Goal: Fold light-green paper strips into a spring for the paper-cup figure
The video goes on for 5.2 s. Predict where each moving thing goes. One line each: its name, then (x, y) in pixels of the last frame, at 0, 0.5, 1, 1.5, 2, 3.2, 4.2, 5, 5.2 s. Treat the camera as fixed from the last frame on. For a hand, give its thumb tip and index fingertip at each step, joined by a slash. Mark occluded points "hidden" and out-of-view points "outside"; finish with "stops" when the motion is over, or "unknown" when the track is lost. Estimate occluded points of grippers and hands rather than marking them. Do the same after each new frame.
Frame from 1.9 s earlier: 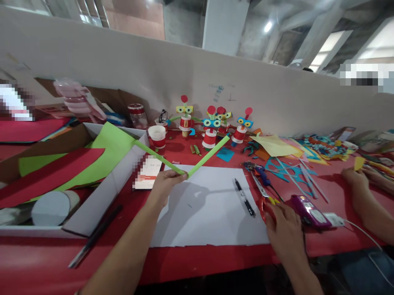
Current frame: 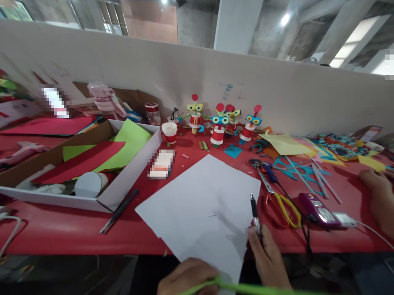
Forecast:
light-green paper strips joined in a V: hidden (202, 255) (203, 224) (182, 199) (186, 176) (211, 165) stops
black pen: (255, 216) (250, 198) (236, 186) (222, 163) (220, 159) stops
white paper sheets: (204, 211) (214, 203) (212, 189) stops
right hand: (247, 228)/(250, 232) (247, 209)/(252, 213) (244, 191)/(242, 191) (224, 169)/(224, 163) (243, 192)/(237, 189) (212, 166)/(210, 166) (211, 166)/(212, 166) stops

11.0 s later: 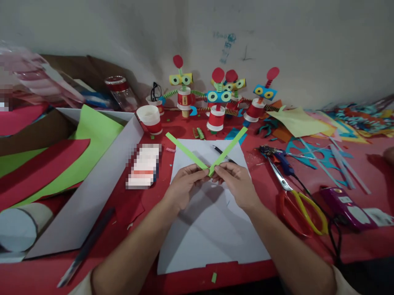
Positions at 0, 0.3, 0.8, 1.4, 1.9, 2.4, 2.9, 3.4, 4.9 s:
left hand: (212, 169)/(211, 171) (213, 173)/(210, 173) (211, 169)/(206, 165) (211, 169)/(207, 167) (213, 171)/(208, 168) (211, 170)/(206, 168) (209, 169)/(204, 169) (209, 171)/(201, 171) (212, 172)/(205, 170)
right hand: (214, 167)/(211, 172) (214, 166)/(213, 173) (210, 173)/(210, 168) (211, 173)/(211, 170) (213, 173)/(211, 170) (210, 174)/(208, 168) (207, 177)/(208, 170) (206, 178)/(208, 169) (214, 172)/(212, 170)

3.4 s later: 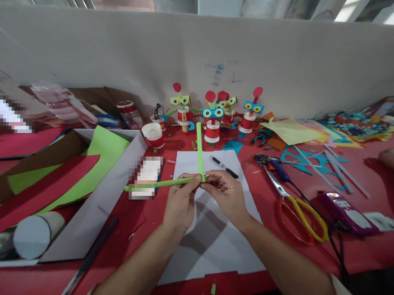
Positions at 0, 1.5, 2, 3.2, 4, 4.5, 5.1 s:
right hand: (202, 185)/(203, 176) (209, 179)/(207, 177) (209, 179)/(209, 174) (208, 179)/(212, 179) (218, 168)/(219, 171) (234, 155)/(235, 166) (205, 183)/(205, 179)

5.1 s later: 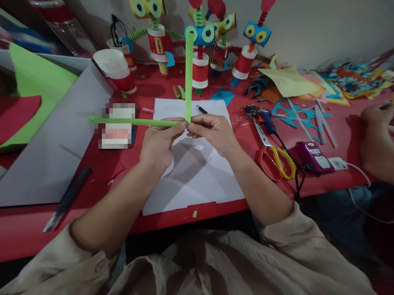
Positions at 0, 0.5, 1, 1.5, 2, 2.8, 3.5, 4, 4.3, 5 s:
right hand: (187, 126)/(187, 125) (186, 125)/(189, 128) (186, 125)/(187, 121) (184, 133)/(184, 118) (186, 129)/(186, 123) (191, 125)/(189, 126) (192, 125)/(189, 127) (185, 131)/(185, 122) (186, 127)/(186, 124) (192, 122)/(192, 123)

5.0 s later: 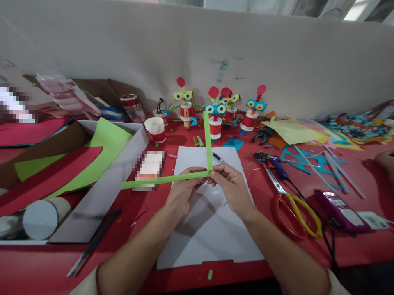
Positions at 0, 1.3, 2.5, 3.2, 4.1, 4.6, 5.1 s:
left hand: (207, 175)/(204, 171) (206, 172)/(201, 167) (206, 172)/(204, 171) (213, 175)/(210, 173) (209, 174)/(211, 181) (206, 171)/(205, 185) (205, 173)/(204, 184)
right hand: (210, 172)/(210, 173) (207, 175)/(202, 172) (203, 177)/(203, 173) (213, 174)/(214, 178) (211, 177)/(213, 178) (207, 181)/(208, 177) (207, 181)/(208, 178)

